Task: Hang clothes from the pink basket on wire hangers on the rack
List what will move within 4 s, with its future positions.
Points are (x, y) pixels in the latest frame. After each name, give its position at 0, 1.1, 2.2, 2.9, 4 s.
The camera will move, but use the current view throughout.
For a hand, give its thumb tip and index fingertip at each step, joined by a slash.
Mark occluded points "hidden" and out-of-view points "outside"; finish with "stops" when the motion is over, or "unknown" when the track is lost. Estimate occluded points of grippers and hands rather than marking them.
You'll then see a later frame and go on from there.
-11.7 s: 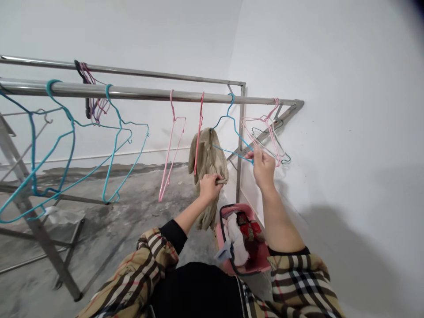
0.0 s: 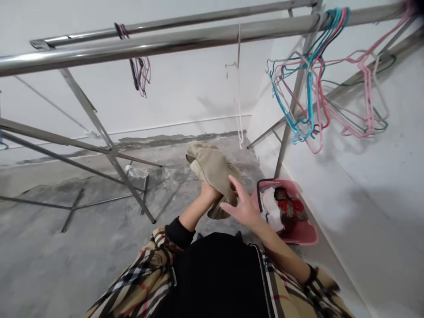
khaki garment: (213, 172) (225, 195) (175, 198) (189, 192) (198, 198)
white wire hanger: (238, 88) (238, 88) (236, 81) (230, 211) (229, 202)
left hand: (223, 177)/(221, 172) (206, 172)/(208, 172) (170, 166)/(176, 160) (188, 160)/(190, 161) (197, 170)/(198, 171)
right hand: (227, 199)/(230, 179) (241, 167)/(231, 173) (232, 125)/(231, 121) (233, 214)/(226, 213) (231, 197)/(225, 199)

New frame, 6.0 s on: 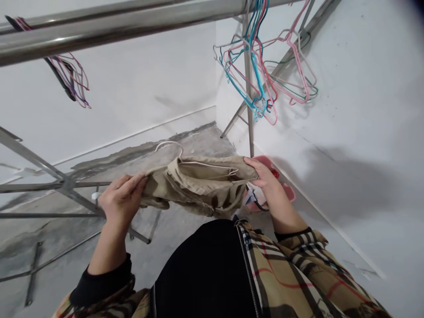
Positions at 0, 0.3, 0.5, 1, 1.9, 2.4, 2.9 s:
khaki garment: (197, 185) (200, 185) (199, 184) (193, 181) (212, 184) (196, 184) (194, 185)
white wire hanger: (192, 166) (198, 169) (185, 164) (191, 167) (205, 159) (178, 166) (159, 166)
left hand: (144, 178)/(146, 174) (155, 180)/(156, 176) (152, 182)/(154, 179) (161, 181)/(165, 179) (161, 178)/(165, 174) (187, 168)/(190, 165) (160, 160)/(163, 164)

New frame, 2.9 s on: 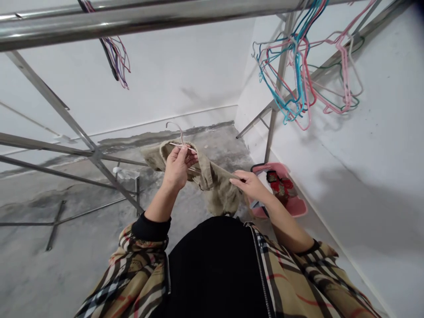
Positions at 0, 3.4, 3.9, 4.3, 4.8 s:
khaki garment: (207, 177) (78, 169) stops
red patterned underwear: hidden (287, 173) (292, 174) (278, 181) (234, 179)
left hand: (188, 144)/(189, 149) (235, 202)/(236, 200) (254, 192)/(253, 195) unknown

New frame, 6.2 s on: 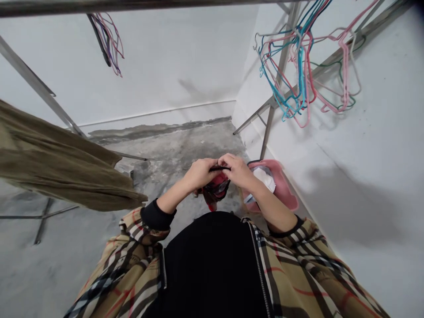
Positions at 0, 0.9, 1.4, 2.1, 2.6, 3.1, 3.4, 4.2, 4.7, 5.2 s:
red patterned underwear: (215, 186) (213, 181) (214, 179) (214, 179) (212, 176) (195, 187) (196, 193) (199, 195) (195, 195) (199, 194)
turquoise wire hanger: (282, 78) (282, 78) (282, 78) (282, 78) (282, 78) (282, 78) (279, 70) (274, 67) (281, 71) (279, 71)
left hand: (217, 170)/(222, 166) (192, 166)/(193, 163) (183, 155)/(181, 156) (177, 148)/(173, 149) (187, 152)/(182, 154) (198, 160)/(194, 162) (192, 164)/(189, 166) stops
right hand: (226, 169)/(219, 166) (248, 171)/(244, 164) (249, 169)/(247, 163) (246, 169)/(246, 173) (246, 168)/(247, 170) (295, 74)/(302, 62) (300, 72)/(300, 65) (317, 64)/(309, 60) (322, 64)/(314, 64) (306, 82)/(302, 73)

